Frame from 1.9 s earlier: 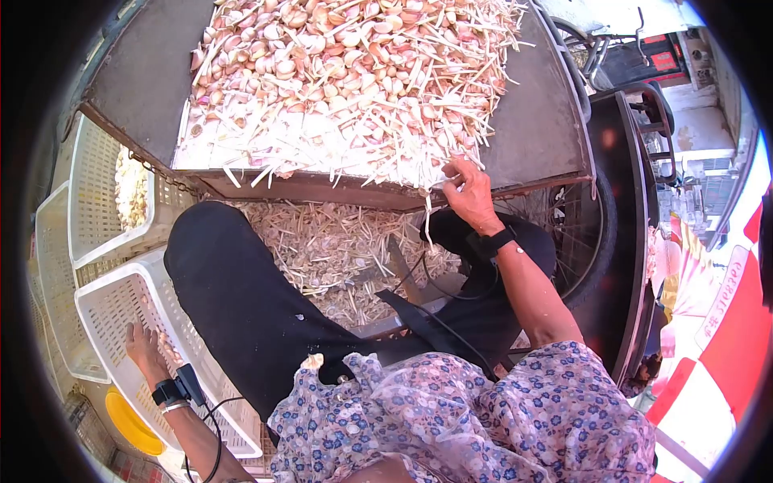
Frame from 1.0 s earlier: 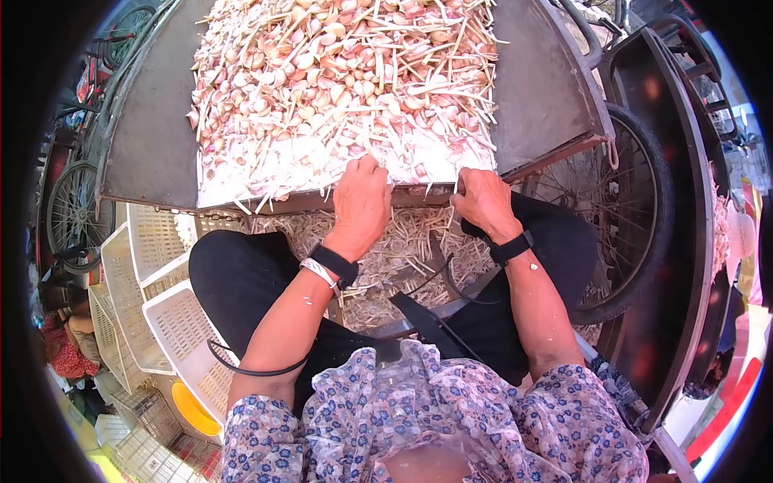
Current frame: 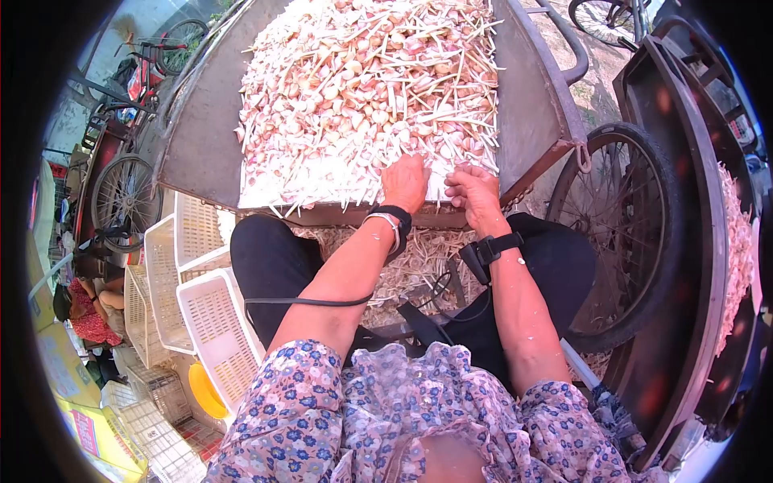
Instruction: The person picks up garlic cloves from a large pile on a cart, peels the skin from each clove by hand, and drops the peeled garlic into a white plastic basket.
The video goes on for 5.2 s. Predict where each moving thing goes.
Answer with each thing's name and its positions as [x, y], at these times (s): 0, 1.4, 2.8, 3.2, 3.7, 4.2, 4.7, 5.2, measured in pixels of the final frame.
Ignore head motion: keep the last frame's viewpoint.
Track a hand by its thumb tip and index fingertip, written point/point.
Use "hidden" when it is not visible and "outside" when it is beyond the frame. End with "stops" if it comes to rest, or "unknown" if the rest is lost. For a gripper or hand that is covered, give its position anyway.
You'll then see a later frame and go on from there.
left hand: [424, 169]/[419, 169] [199, 331]/[201, 331] [372, 178]/[374, 168] [368, 177]/[367, 169] [378, 177]/[368, 172] [357, 175]/[353, 168] [268, 464]/[262, 465] outside
right hand: [451, 173]/[454, 174] [178, 313]/[186, 316] [405, 167]/[407, 158] [398, 188]/[401, 177] [235, 195]/[245, 181] [368, 173]/[362, 165] [301, 468]/[261, 456] outside

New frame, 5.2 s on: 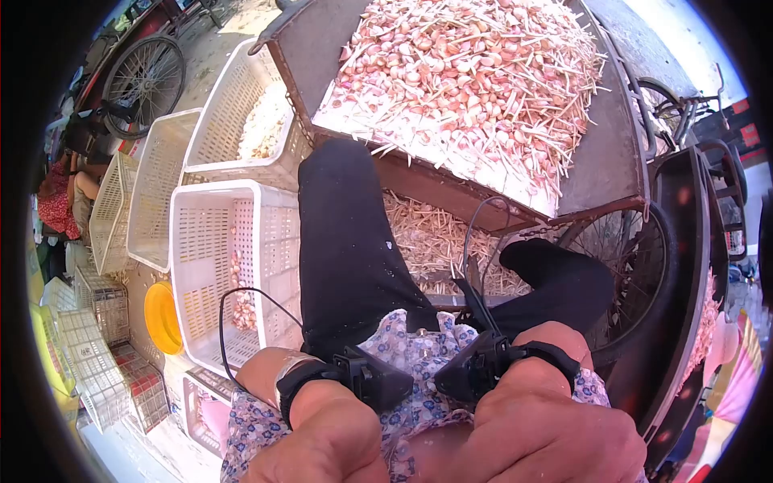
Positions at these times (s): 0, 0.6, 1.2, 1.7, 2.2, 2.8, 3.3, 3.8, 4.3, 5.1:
slender white garlic clove: hidden hidden hidden hidden hidden [331, 168] [337, 153] [412, 65] hidden hidden
left hand: outside [149, 380]/[128, 348] [206, 256]/[196, 252] [281, 219]/[270, 203] [400, 279]/[396, 270] [307, 186]/[327, 177] [314, 177]/[325, 178] [358, 197]/[359, 192] [432, 111]/[437, 105] [473, 96]/[471, 85]
right hand: outside [188, 361]/[160, 359] [253, 183]/[251, 158] [492, 158]/[494, 153] [489, 153]/[499, 152] [335, 166]/[343, 150] [344, 146]/[348, 138] [414, 85]/[416, 82] [465, 106]/[471, 103] [553, 140]/[558, 132]

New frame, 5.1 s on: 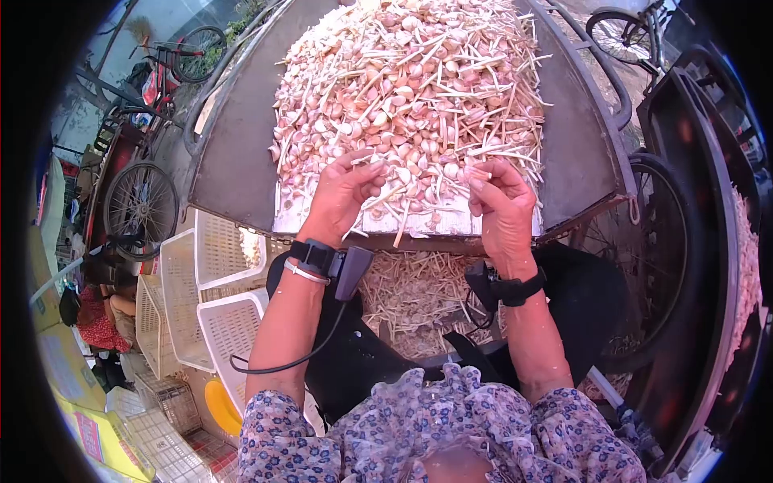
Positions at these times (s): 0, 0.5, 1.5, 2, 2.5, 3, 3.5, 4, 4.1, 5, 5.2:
garlic clove with loose skin: [376, 167] [340, 257] [223, 431] hidden hidden hidden hidden hidden hidden hidden hidden
pink and white garlic clove: hidden hidden hidden hidden hidden hidden [352, 167] [358, 232] [287, 286] hidden hidden
left hand: [376, 168]/[375, 151] [329, 265]/[335, 231] [221, 430]/[221, 422] [213, 473]/[209, 463] [240, 326]/[233, 318] [347, 187]/[348, 180] [360, 176]/[352, 172] [354, 249]/[344, 225] [292, 300]/[276, 277] [198, 467]/[196, 459] [213, 431]/[197, 419]
right hand: [470, 185]/[476, 170] outside [231, 300]/[232, 274] [384, 204]/[387, 193] [384, 181]/[381, 176] [389, 177]/[393, 164] [499, 319]/[495, 282] outside outside [431, 220]/[440, 213] [421, 219]/[434, 207]

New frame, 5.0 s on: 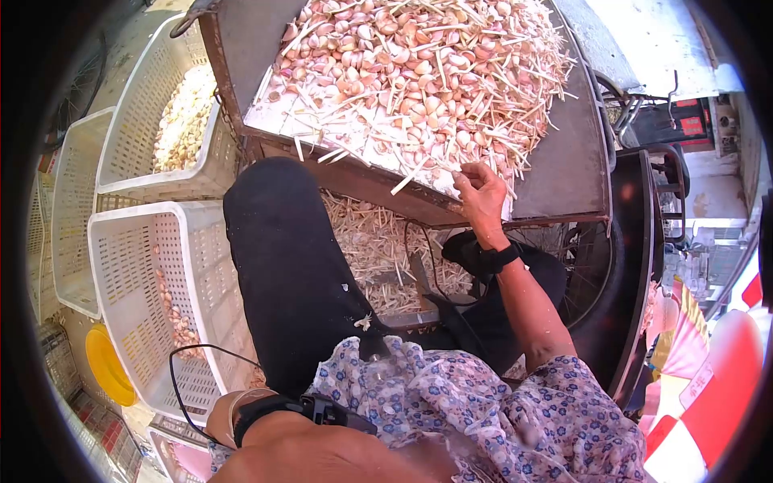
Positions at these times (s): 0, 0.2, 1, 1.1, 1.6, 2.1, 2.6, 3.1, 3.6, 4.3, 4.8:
small round garlic clove: hidden hidden hidden hidden hidden hidden hidden [160, 288] [151, 306] hidden hidden
long white garlic clove: hidden hidden hidden hidden hidden hidden [473, 161] [527, 247] hidden hidden hidden
left hand: outside outside [418, 162]/[411, 145] [415, 162]/[409, 145] [434, 153]/[414, 127] [661, 416]/[663, 418] [611, 467]/[615, 482] [171, 292]/[147, 294] [153, 307]/[143, 309] [138, 290]/[131, 278] [423, 160]/[417, 152]
right hand: [452, 175]/[457, 172] [437, 170]/[451, 164] [468, 181]/[481, 168] [461, 184]/[472, 172] [467, 176]/[471, 167] [439, 164]/[440, 159] [479, 166]/[475, 153] [547, 261]/[526, 215] outside [301, 223]/[302, 207] [434, 159]/[438, 154]

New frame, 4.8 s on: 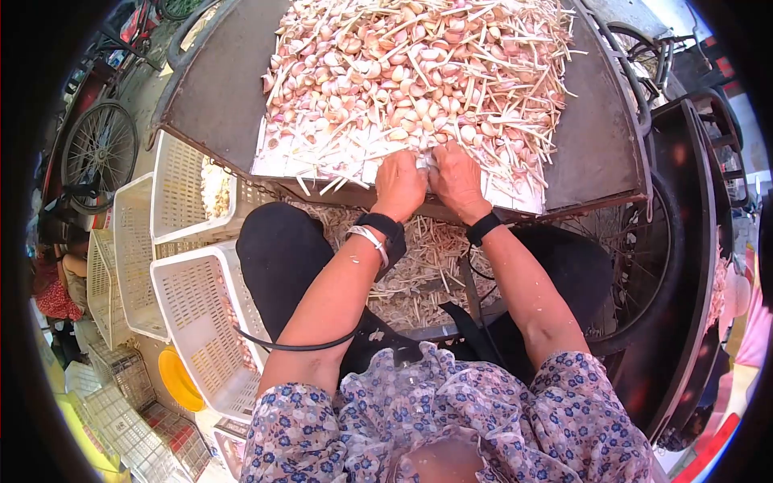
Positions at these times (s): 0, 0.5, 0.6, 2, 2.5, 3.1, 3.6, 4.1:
small pale garlic clove: hidden hidden [442, 164] [184, 310] hidden hidden hidden hidden
purple-tinged garlic clove: hidden hidden hidden hidden hidden [437, 165] [636, 256] hidden
left hand: [420, 170]/[414, 163] [435, 172]/[432, 164] [441, 173]/[437, 162] [188, 315]/[182, 310] [198, 259]/[196, 249] [394, 131]/[396, 132] [400, 140]/[407, 129] [427, 136]/[426, 126]
right hand: [435, 164]/[439, 159] [474, 165]/[473, 152] [490, 161]/[489, 152] [130, 265]/[131, 233] [424, 169]/[428, 159] [435, 166]/[443, 157] [626, 257]/[636, 225] [694, 442]/[688, 448]

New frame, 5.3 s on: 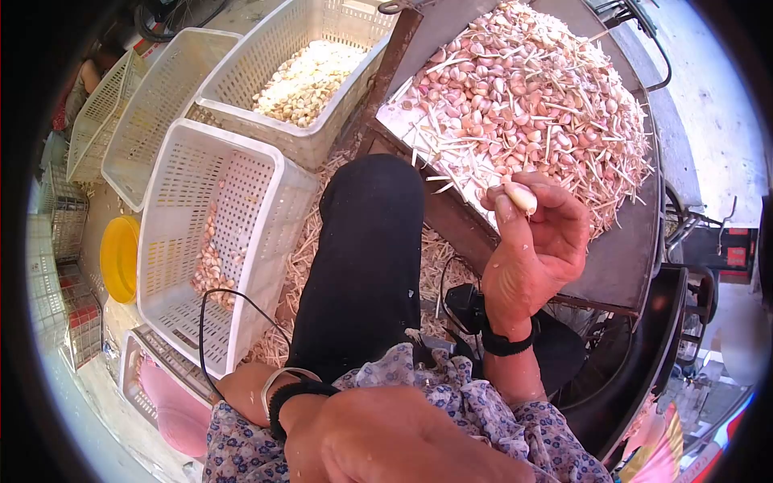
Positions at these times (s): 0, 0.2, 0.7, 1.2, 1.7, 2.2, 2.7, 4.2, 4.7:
cream-colored garlic clove: [411, 351] [265, 442] [199, 200] [311, 158] [254, 136] hidden hidden hidden hidden
plump white garlic clove: hidden hidden hidden hidden [533, 211] [646, 326] hidden [625, 265] hidden
left hand: outside [244, 447]/[236, 373] [195, 199]/[196, 190] [319, 170]/[292, 119] [260, 154]/[249, 127] [522, 253]/[528, 234] [515, 331]/[518, 318] [504, 186]/[497, 173] [523, 175]/[517, 167]
right hand: [498, 204]/[540, 186] [480, 207]/[544, 185] [458, 207]/[469, 195] [525, 211]/[531, 201] [531, 216]/[537, 211] [647, 335]/[657, 307] [654, 467]/[661, 457] [620, 265]/[637, 251] [666, 438]/[669, 434]

